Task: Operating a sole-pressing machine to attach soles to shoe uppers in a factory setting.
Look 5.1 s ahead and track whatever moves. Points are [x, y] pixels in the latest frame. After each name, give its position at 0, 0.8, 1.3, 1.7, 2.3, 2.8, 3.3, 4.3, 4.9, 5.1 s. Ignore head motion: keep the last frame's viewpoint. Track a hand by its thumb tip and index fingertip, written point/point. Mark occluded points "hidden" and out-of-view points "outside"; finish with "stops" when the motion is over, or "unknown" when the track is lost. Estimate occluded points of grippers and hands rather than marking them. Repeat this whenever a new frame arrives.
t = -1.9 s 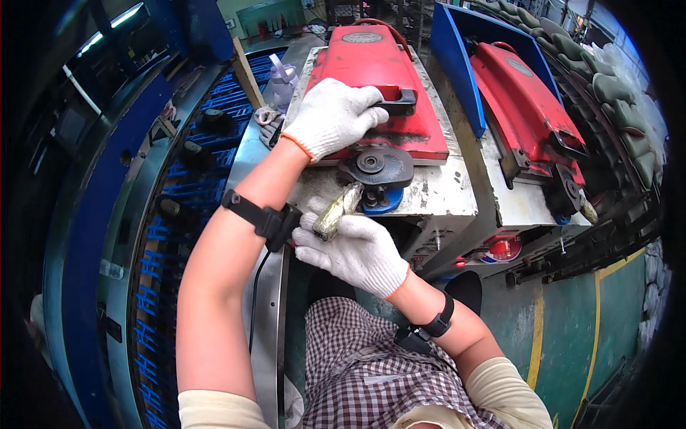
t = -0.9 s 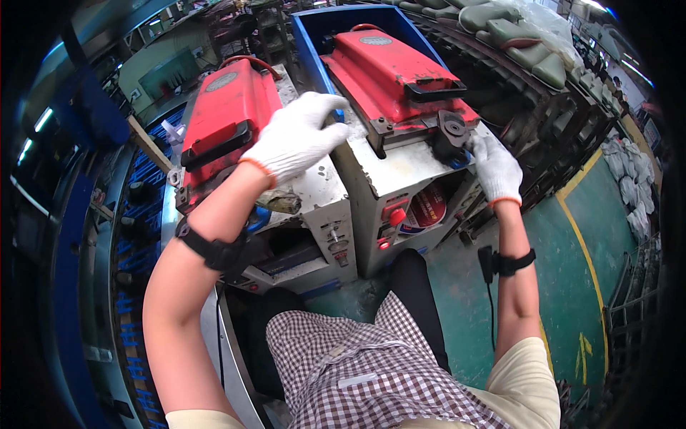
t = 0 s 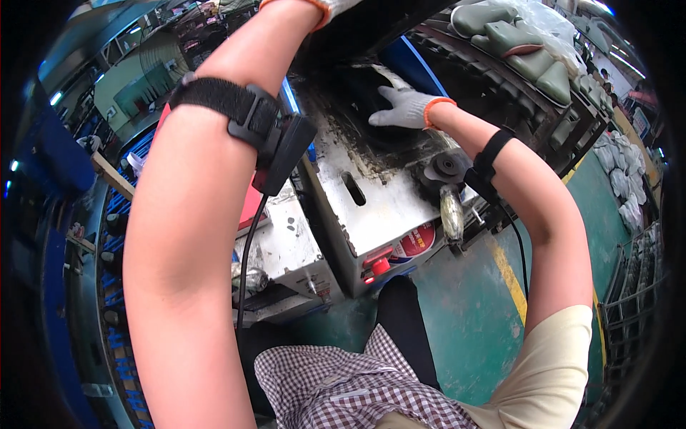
black shoe on green last: [367, 105] [332, 148] [138, 350] [132, 371] [121, 355] hidden hidden hidden hidden hidden
left hand: outside [292, 243]/[292, 185] [215, 382]/[168, 345] [183, 381]/[133, 389] [123, 350]/[122, 356] [128, 338]/[116, 336] [168, 262]/[145, 247] [159, 278]/[137, 261] [157, 281]/[136, 265] [165, 273]/[143, 257]
right hand: [373, 121]/[383, 87] [429, 139]/[382, 118] [214, 356]/[192, 322] [240, 350]/[225, 329] [370, 287]/[361, 266] [372, 273]/[366, 267] [430, 219]/[431, 208] [398, 212]/[400, 199] [393, 234]/[401, 227] [347, 333]/[349, 333]

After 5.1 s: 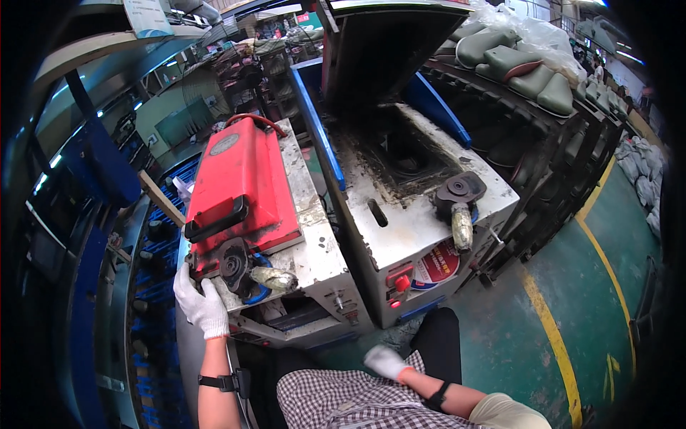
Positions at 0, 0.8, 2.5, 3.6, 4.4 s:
cam lock lever with taped handle: [270, 278] [270, 278] [265, 269] [257, 270] [274, 252]
left hand: [201, 283]/[182, 266] [206, 281]/[181, 267] [176, 355]/[166, 353] [185, 375]/[176, 370] [146, 416]/outside
right hand: [371, 359]/[373, 360] [377, 390]/[380, 388] [268, 273]/[275, 251] [262, 273]/[268, 248] [287, 252]/[290, 241]

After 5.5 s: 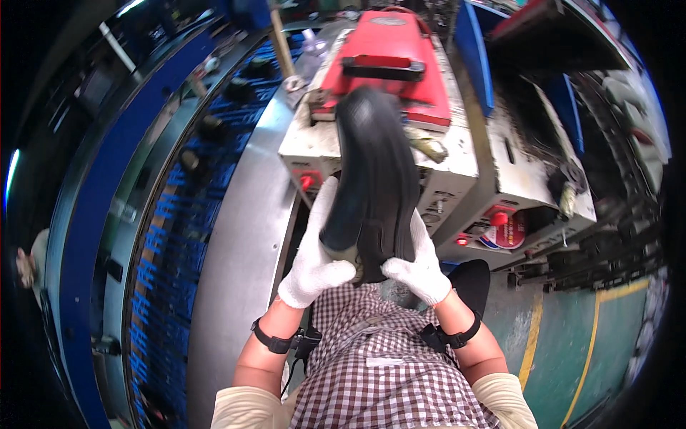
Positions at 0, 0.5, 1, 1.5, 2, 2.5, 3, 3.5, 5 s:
red press lid with black handle: [557, 41] [557, 41] [557, 41] [576, 51] [547, 51] [570, 88] [543, 107] [534, 96] [532, 94]
cam lock lever with taped handle: [568, 196] [568, 196] [568, 196] [568, 196] [568, 196] [583, 187] [592, 189] stops
black shoe on green last: [373, 184] [453, 239] [586, 167] [540, 103] [554, 114] [554, 114] hidden hidden hidden
left hand: [356, 269]/[331, 176] [480, 252]/[439, 168] [519, 136]/[492, 77] [571, 8]/outside outside [555, 72]/[551, 52] [525, 136]/[528, 108] [529, 138]/[524, 106] [410, 82]/[399, 72]
right hand: [381, 266]/[395, 197] [457, 295]/[441, 245] [599, 207]/[573, 166] [533, 111]/[538, 98] [554, 100]/[555, 96] [566, 198]/[573, 184] [560, 211]/[564, 197] [590, 139]/[594, 129] [575, 126]/[576, 124]

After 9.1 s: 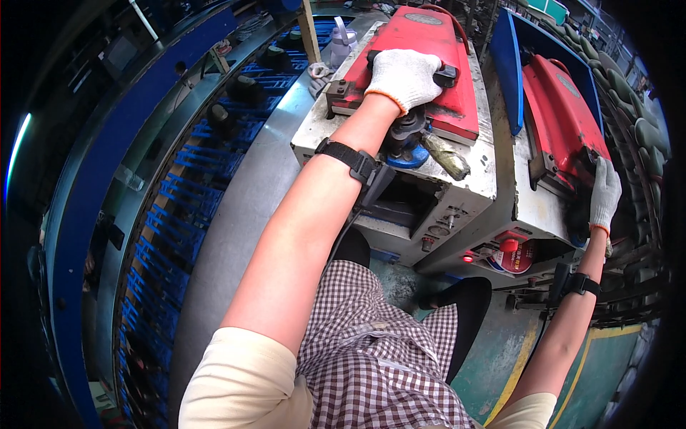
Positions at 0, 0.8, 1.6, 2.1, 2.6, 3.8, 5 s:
cam lock lever with taped handle: [443, 156] [443, 156] [443, 156] [443, 156] [443, 156] [443, 156] [387, 150]
right hand: [601, 162]/[602, 157] [601, 163]/[602, 158] [602, 163]/[603, 158] [602, 163]/[603, 158] [602, 162]/[602, 157] [602, 162]/[603, 158] [378, 182]/[373, 151]

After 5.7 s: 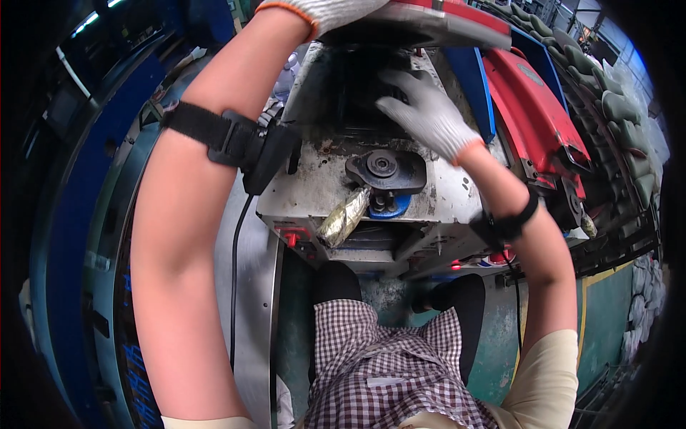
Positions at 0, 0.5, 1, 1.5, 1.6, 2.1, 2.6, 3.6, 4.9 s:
red press lid with black handle: [418, 21] [411, 5] [414, 21] hidden hidden hidden hidden hidden hidden
black shoe on green last: [367, 86] [396, 86] [345, 223] [296, 293] [292, 297] [296, 301] [319, 295] [328, 293] [277, 292]
left hand: outside outside [244, 189]/[303, 157] [237, 286]/[267, 256] [243, 292]/[268, 265] [245, 284]/[273, 267] [263, 287]/[278, 267] [273, 287]/[275, 267] [290, 322]/[280, 294]
right hand: [385, 104]/[387, 79] [418, 61]/[403, 66] [479, 268]/[407, 182] [364, 300]/[330, 277] [359, 301]/[326, 281] [349, 298]/[317, 294] [367, 284]/[332, 300] [359, 299]/[328, 311] [319, 291]/[301, 287]

